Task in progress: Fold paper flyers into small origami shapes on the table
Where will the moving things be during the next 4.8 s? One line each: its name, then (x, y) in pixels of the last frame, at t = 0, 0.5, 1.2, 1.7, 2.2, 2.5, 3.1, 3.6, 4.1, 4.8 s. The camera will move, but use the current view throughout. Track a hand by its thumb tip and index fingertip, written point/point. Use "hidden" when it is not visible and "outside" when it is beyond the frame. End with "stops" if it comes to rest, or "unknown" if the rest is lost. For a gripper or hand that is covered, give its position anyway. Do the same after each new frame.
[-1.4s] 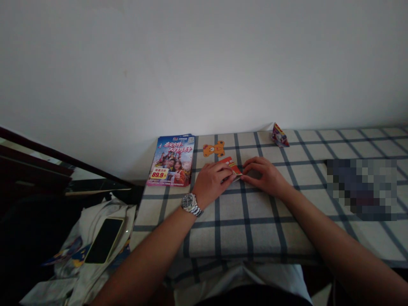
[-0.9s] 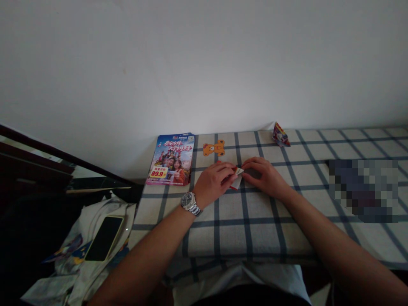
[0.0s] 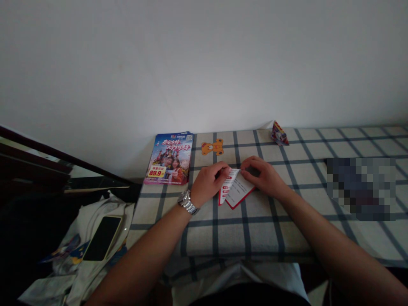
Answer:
red and white folded paper flyer: (235, 188) (235, 190) (239, 190) (240, 190) (243, 191) (243, 191) (250, 195) (249, 197) (247, 196) (241, 187)
left hand: (230, 170)/(230, 174) (230, 169)/(229, 176) (233, 170)/(230, 178) (232, 169)/(230, 177) (236, 174)/(237, 173) (237, 176)/(239, 172) (239, 177)/(239, 173) (242, 179)/(238, 178) (240, 177)/(238, 177) (233, 170)/(230, 170)

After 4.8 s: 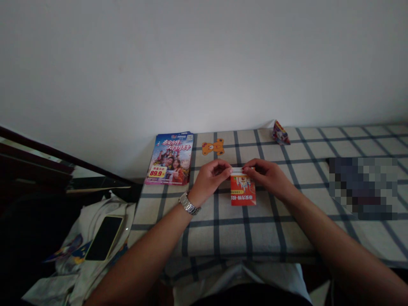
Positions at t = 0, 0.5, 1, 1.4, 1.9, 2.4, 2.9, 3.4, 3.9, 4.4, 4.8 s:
red and white folded paper flyer: (242, 187) (241, 184) (239, 183) (240, 182) (238, 183) (233, 183) (235, 182) (236, 180) (235, 180) (237, 181) (238, 177)

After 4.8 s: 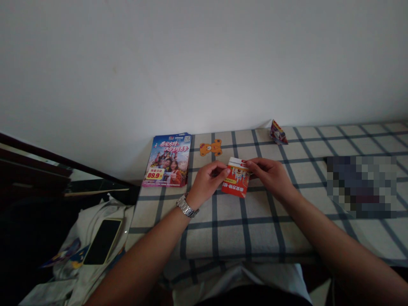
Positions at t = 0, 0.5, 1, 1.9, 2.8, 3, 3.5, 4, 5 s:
red and white folded paper flyer: (237, 178) (233, 181) (233, 185) (233, 186) (235, 179) (238, 175) (239, 176) (239, 176) (234, 171)
left hand: (233, 171)/(230, 174) (229, 168)/(228, 170) (229, 169)/(225, 173) (227, 166)/(226, 170) (227, 172)/(229, 162) (228, 176)/(235, 166) (230, 180)/(237, 173) (230, 182)/(238, 176) (234, 184)/(239, 172)
right hand: (247, 164)/(242, 166) (243, 168)/(239, 169) (242, 171)/(237, 171) (241, 172)/(237, 173) (246, 167)/(243, 165) (250, 163)/(246, 163) (249, 163)/(245, 163) (247, 164)/(244, 163) (244, 168)/(242, 166)

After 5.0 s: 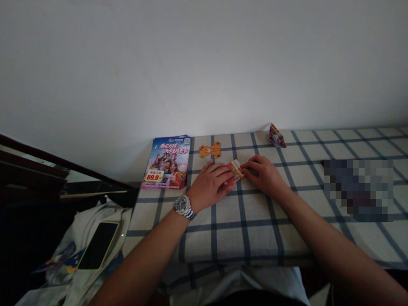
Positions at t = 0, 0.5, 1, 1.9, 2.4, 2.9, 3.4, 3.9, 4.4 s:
red and white folded paper flyer: (233, 173) (228, 167) (228, 168) (228, 168) (229, 170) (232, 170) (235, 164) (230, 164) (230, 165)
left hand: (233, 187)/(238, 174) (230, 184)/(233, 170) (231, 187)/(234, 172) (230, 180)/(233, 174) (230, 184)/(233, 165) (230, 184)/(223, 151) (227, 182)/(238, 170) (225, 182)/(238, 179) (225, 185)/(239, 180)
right hand: (243, 170)/(241, 168) (239, 177)/(239, 176) (239, 179)/(235, 175) (235, 183)/(234, 178) (238, 180)/(237, 179) (245, 172)/(244, 161) (247, 172)/(242, 165) (244, 174)/(242, 170) (243, 175)/(241, 171)

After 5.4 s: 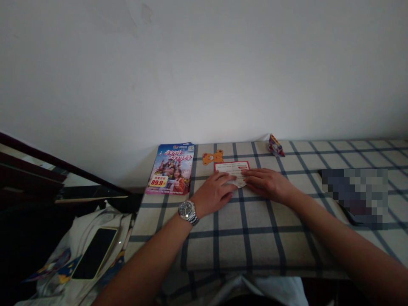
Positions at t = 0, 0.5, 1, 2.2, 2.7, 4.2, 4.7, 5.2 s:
right hand: (249, 187)/(245, 185) (240, 176)/(241, 175) (238, 175)/(238, 173) (243, 178)/(236, 175) (241, 179)/(235, 175) (239, 179)/(235, 178) (238, 180)/(235, 179) (242, 184)/(235, 180)

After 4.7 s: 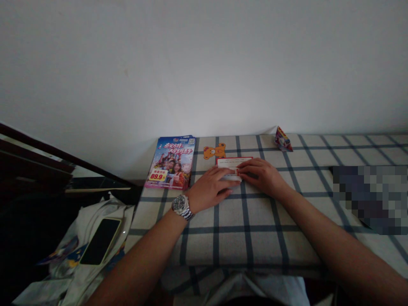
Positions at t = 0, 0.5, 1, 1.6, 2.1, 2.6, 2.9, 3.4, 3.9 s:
left hand: (232, 191)/(242, 184) (231, 191)/(241, 184) (229, 186)/(236, 176) (230, 183)/(234, 165) (227, 182)/(229, 167) (227, 182)/(230, 171) (227, 183)/(231, 171) (224, 184)/(238, 178) (225, 189)/(240, 184)

